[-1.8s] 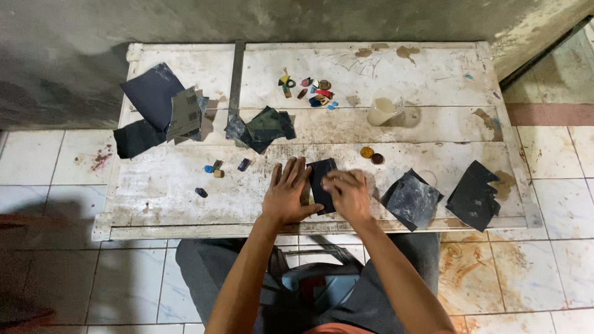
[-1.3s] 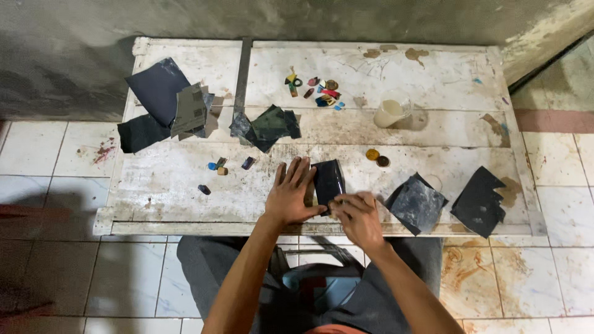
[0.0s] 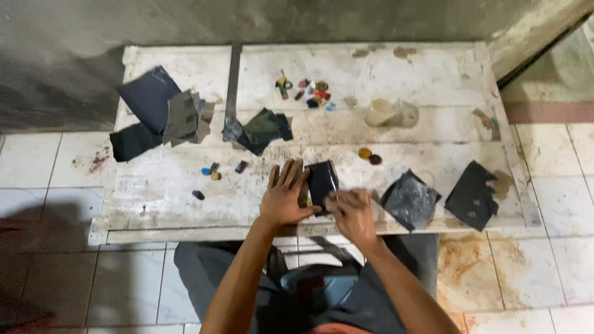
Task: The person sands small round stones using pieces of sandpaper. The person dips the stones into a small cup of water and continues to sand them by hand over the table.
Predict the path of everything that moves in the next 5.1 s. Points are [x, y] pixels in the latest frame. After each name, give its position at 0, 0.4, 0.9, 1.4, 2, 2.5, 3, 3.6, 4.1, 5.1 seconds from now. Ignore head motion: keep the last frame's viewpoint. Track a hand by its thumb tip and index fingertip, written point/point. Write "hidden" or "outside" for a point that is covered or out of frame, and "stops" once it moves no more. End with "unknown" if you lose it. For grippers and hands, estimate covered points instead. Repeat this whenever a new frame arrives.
round amber stone: hidden hidden hidden hidden [330, 207] [324, 178] hidden hidden hidden hidden
right hand: [332, 204]/[334, 208] [324, 187]/[324, 190] [320, 174]/[322, 174] [323, 185]/[325, 187] [329, 213]/[331, 215] [322, 184]/[322, 183] [326, 191]/[328, 193] [326, 202]/[330, 204] [326, 205]/[330, 208] [319, 166]/[323, 167]

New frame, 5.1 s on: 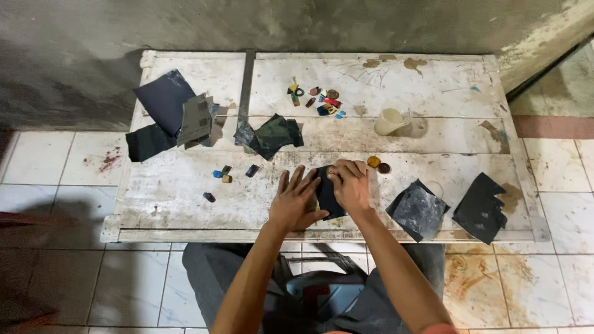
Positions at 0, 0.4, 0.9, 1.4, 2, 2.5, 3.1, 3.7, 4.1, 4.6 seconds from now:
right hand: [328, 174]/[332, 175] [330, 211]/[334, 214] [329, 209]/[336, 213] [327, 181]/[332, 180] [327, 179]/[331, 177] [327, 182]/[330, 181] [329, 191]/[332, 190] [326, 192]/[330, 192] [327, 199]/[329, 200] [325, 185]/[326, 185]

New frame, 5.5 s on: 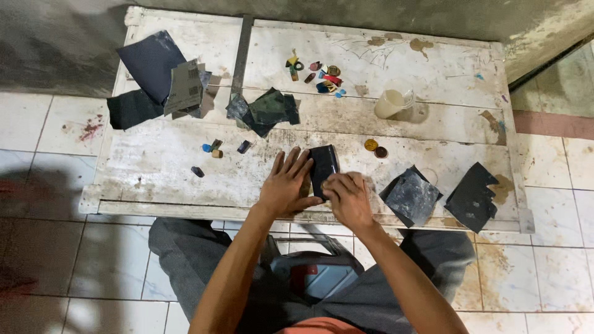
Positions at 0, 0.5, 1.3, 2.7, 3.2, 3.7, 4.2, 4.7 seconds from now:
small black sandpaper piece: [324, 170] [324, 170] [324, 174] [344, 219] [361, 229] [362, 228] [354, 225] [365, 249]
round amber stone: hidden [331, 193] [299, 182] [328, 201] [330, 217] [330, 223] [336, 232] [339, 233]
left hand: [323, 205]/[312, 161] [317, 203]/[307, 174] [295, 179]/[297, 174] [332, 207]/[329, 196] [329, 222]/[326, 211] [331, 227]/[330, 215] [338, 236]/[339, 228] [342, 238]/[343, 220]
right hand: [324, 188]/[326, 189] [328, 196]/[330, 196] [336, 175]/[350, 167] [357, 210]/[345, 209] [375, 213]/[361, 194] [369, 221]/[391, 194] [349, 237]/[355, 204] [359, 237]/[363, 215]

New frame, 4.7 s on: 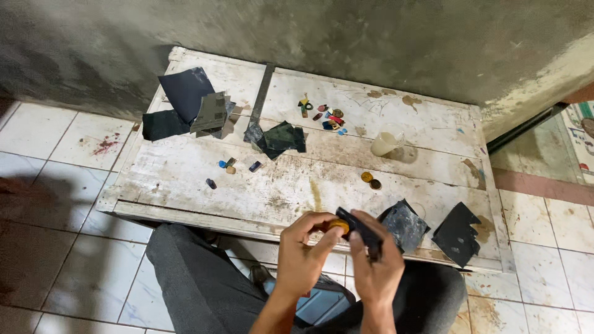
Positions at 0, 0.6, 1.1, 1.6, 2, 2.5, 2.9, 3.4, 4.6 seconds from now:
small black sandpaper piece: [360, 232] [347, 247] [353, 236] [338, 241] [344, 236] [342, 232] [341, 234] [347, 236] [349, 235]
round amber stone: [339, 226] [333, 222] [339, 224] [326, 214] [331, 213] [332, 214] [332, 215] [333, 216] hidden
left hand: [341, 229]/[342, 218] [334, 226]/[333, 216] [341, 226]/[341, 220] [325, 217]/[325, 212] [332, 217]/[331, 213] [330, 221]/[332, 214] [334, 222]/[334, 217] [335, 219]/[332, 215] [339, 224]/[340, 224]
right hand: [355, 236]/[359, 219] [350, 251]/[350, 229] [350, 231]/[352, 213] [352, 257]/[345, 227] [349, 239]/[347, 217] [354, 251]/[337, 217] [355, 253]/[337, 221] [353, 246]/[349, 217] [359, 246]/[344, 220]

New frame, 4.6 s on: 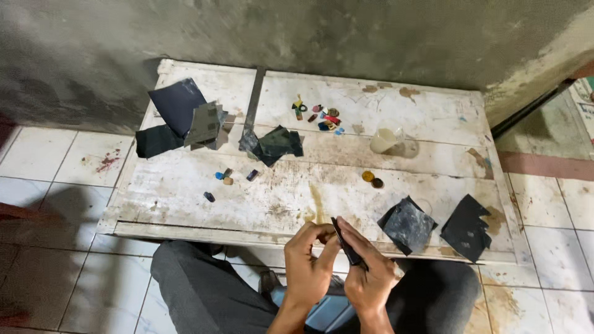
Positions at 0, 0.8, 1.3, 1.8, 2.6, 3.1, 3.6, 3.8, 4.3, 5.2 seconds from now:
small black sandpaper piece: [348, 245] [347, 243] [346, 248] [342, 247] [381, 245] [380, 245] [379, 247] [378, 251] [358, 242] [356, 240]
round amber stone: hidden hidden hidden [322, 224] [338, 288] [346, 296] [359, 280] [352, 243] hidden hidden
left hand: [337, 235]/[338, 234] [333, 234]/[336, 229] [331, 230]/[333, 225] [320, 223]/[321, 218] [334, 285]/[340, 271] [339, 295]/[338, 279] [356, 287]/[352, 268] [348, 249]/[348, 234] [349, 234]/[346, 236] [345, 230]/[344, 229]
right hand: [360, 256]/[342, 230] [359, 261]/[340, 227] [363, 264]/[346, 235] [354, 263]/[347, 234] [388, 246]/[390, 227] [387, 246]/[389, 229] [387, 249]/[387, 231] [383, 255]/[390, 243] [367, 249]/[355, 225] [353, 237]/[354, 222]

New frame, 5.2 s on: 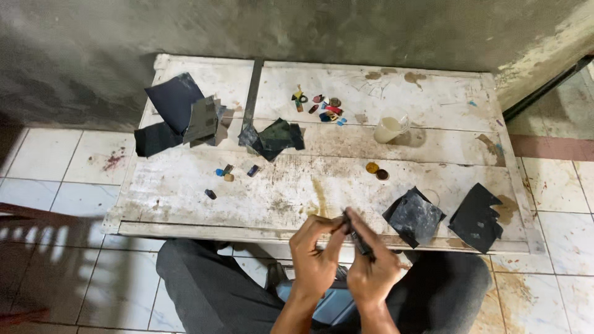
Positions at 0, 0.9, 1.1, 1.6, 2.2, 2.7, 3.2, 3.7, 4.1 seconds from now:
small black sandpaper piece: [357, 237] [356, 234] [356, 236] [352, 235] [360, 233] [366, 227] [360, 230] [355, 232] [342, 243]
round amber stone: hidden hidden hidden [335, 218] hidden hidden hidden [339, 222] [342, 262]
left hand: [346, 227]/[344, 226] [340, 225]/[339, 221] [339, 226]/[339, 224] [333, 223]/[331, 224] [344, 226]/[344, 220] [348, 228]/[348, 224] [344, 229]/[341, 223] [339, 230]/[335, 231] [344, 263]/[328, 261]
right hand: [355, 234]/[356, 219] [357, 235]/[353, 217] [354, 236]/[351, 219] [353, 233]/[350, 219] [357, 233]/[358, 220] [371, 228]/[374, 217] [358, 228]/[354, 213] [353, 231]/[352, 218] [349, 256]/[345, 235]

